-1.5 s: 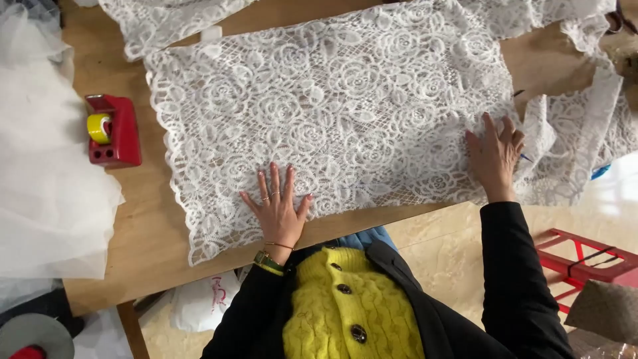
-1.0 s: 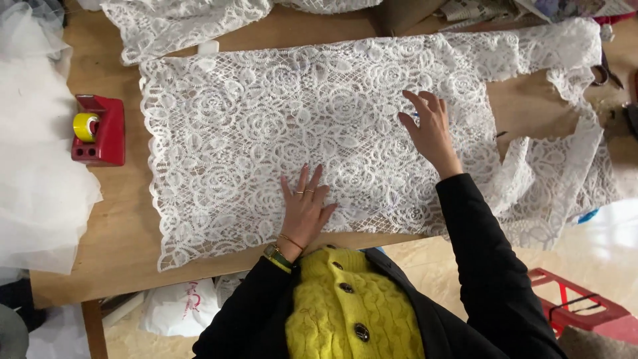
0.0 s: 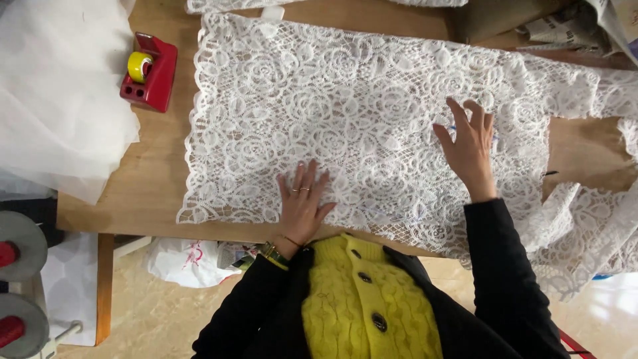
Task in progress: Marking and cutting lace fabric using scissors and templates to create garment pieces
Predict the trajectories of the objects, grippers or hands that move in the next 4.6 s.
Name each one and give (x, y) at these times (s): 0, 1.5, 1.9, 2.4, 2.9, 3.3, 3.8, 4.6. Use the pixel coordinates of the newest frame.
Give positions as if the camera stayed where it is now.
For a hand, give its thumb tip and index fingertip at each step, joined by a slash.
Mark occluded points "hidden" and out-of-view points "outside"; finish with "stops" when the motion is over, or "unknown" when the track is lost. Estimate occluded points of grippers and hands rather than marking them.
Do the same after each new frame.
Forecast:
blue marking pen: (454, 129) (345, 231) (368, 226) (333, 229) (351, 232) (354, 231) (352, 230) (319, 236)
left hand: (335, 201)/(328, 173) (190, 220)/(178, 206) (195, 206)/(176, 197) (191, 200)/(172, 191) (193, 198)/(185, 197) (197, 199)/(188, 198) (196, 198)/(188, 197) (188, 196)/(178, 190)
right hand: (436, 126)/(449, 102) (310, 236)/(319, 210) (302, 231)/(310, 207) (298, 232)/(308, 208) (293, 240)/(291, 217) (297, 239)/(297, 218) (295, 240)/(293, 217) (295, 235)/(292, 215)

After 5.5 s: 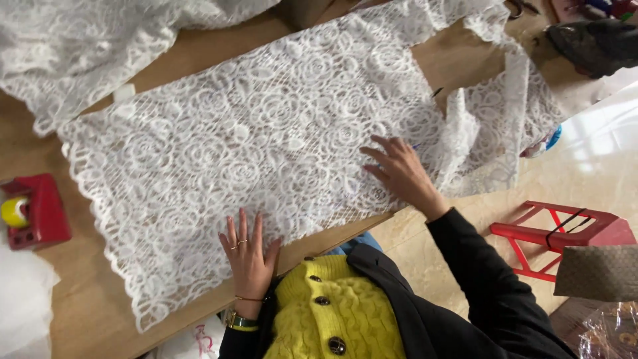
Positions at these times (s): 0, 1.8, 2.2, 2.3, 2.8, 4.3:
large dark tailor's scissors: (520, 7) (560, 15) (582, 204) (551, 224) (339, 277) (349, 292)
left hand: (281, 241)/(259, 214) (354, 201)/(348, 174) (328, 223)/(335, 208) (323, 236)/(330, 220) (294, 266)/(296, 250) (284, 249)/(282, 233)
right hand: (367, 167)/(362, 149) (588, 33)/(588, 33) (559, 206)/(557, 217) (520, 226)/(536, 208) (362, 281)/(352, 252) (362, 279)/(346, 267)

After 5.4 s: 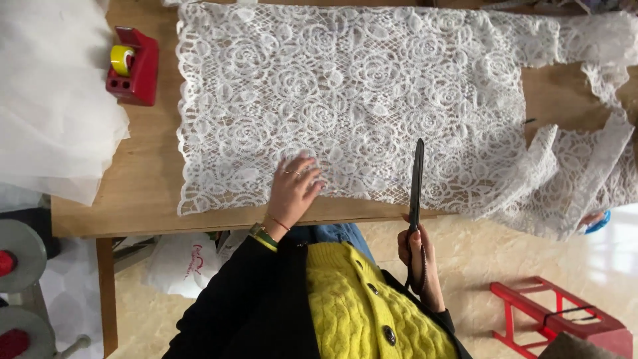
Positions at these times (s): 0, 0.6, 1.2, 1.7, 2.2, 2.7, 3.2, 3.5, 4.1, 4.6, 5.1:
white floral lace panel: (364, 108) (364, 108) (366, 108) (355, 114) (355, 114) (359, 121) (358, 121) (363, 127) (370, 125) (361, 114) (374, 109)
large dark tailor's scissors: (414, 221) (370, 175) (416, 136) (473, 61) (483, 68) (504, 70) (511, 73) (515, 69) (512, 71) (366, 77) (304, 21)
left hand: (317, 180)/(315, 170) (181, 139)/(181, 134) (189, 116)/(183, 119) (200, 131)/(189, 150) (208, 121)/(188, 145) (182, 120)/(177, 153) (175, 121)/(172, 155) (173, 124)/(180, 154) (195, 124)/(185, 149) (188, 128)/(189, 155) (197, 140)/(193, 151)
right hand: (417, 231)/(401, 217) (372, 184)/(361, 177) (404, 144)/(410, 139) (451, 84)/(474, 69) (461, 85)/(482, 82) (496, 99)/(506, 87) (504, 93)/(515, 84) (512, 93)/(518, 82) (509, 94)/(516, 85) (366, 96)/(376, 73) (305, 49)/(313, 25)

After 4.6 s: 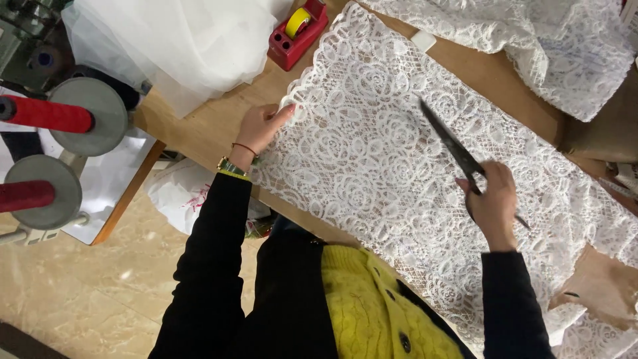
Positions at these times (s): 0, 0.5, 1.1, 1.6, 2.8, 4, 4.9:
large dark tailor's scissors: (469, 166) (446, 81) (441, 84) (352, 213) (388, 223) (481, 284) outside
left hand: (295, 109)/(277, 129) (294, 122)/(282, 127) (261, 139)/(240, 163) (271, 151)/(263, 153) (267, 148)/(248, 145) (321, 159)/(308, 115) (456, 263)/(479, 238)
right hand: (457, 181)/(481, 168) (430, 103)/(450, 88) (428, 106)/(448, 103) (350, 237)/(357, 207) (385, 247)/(392, 215) (461, 288)/(489, 279) outside

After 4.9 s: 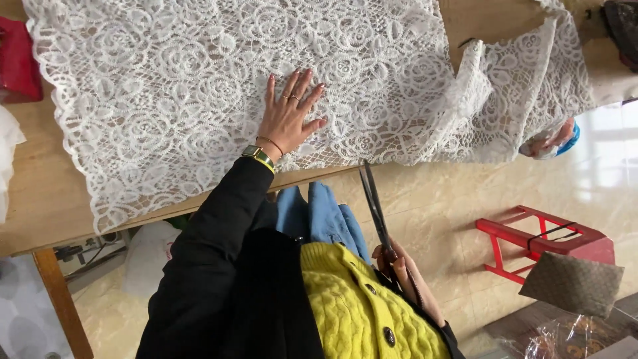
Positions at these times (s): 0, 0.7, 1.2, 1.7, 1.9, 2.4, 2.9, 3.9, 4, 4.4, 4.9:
large dark tailor's scissors: (385, 239) (339, 216) (332, 194) (331, 194) (329, 184) (325, 158) (324, 156) (341, 123) (343, 122) (347, 125) (363, 116)
left hand: (327, 121)/(324, 83) (332, 164)/(340, 123) (333, 162)/(339, 128) (325, 143)/(340, 124) (324, 140)/(338, 124) (322, 135)/(337, 123) (321, 129)/(340, 118) (322, 123)/(342, 111) stops
right hand: (399, 258)/(371, 242) (344, 236)/(332, 216) (330, 212)/(335, 195) (325, 206)/(331, 196) (330, 195)/(315, 189) (320, 164)/(307, 165) (320, 160)/(302, 164) (337, 130)/(313, 142) (339, 128)/(315, 140) (350, 129)/(325, 139) (367, 116)/(343, 133)

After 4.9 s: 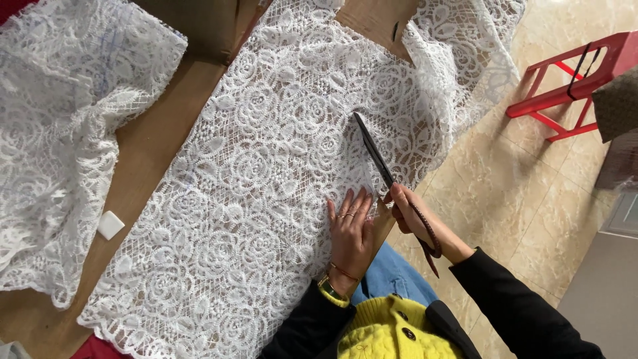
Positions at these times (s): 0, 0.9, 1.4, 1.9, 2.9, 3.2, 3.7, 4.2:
large dark tailor's scissors: (390, 182) (399, 143) (398, 122) (391, 108) (386, 112) (387, 107) (378, 92) (372, 89)
left hand: (369, 219)/(373, 194) (374, 214)/(374, 193) (380, 212)/(374, 191) (384, 202)/(368, 180) (317, 111)/(282, 89) (318, 111)/(282, 88) (321, 111)/(281, 88) (322, 110)/(277, 89)
right hand: (396, 182)/(385, 206) (406, 146)/(411, 167) (407, 124)/(409, 146) (401, 108)/(398, 131) (397, 102)/(390, 134) (395, 101)/(398, 129) (386, 83)/(391, 112) (380, 82)/(388, 108)

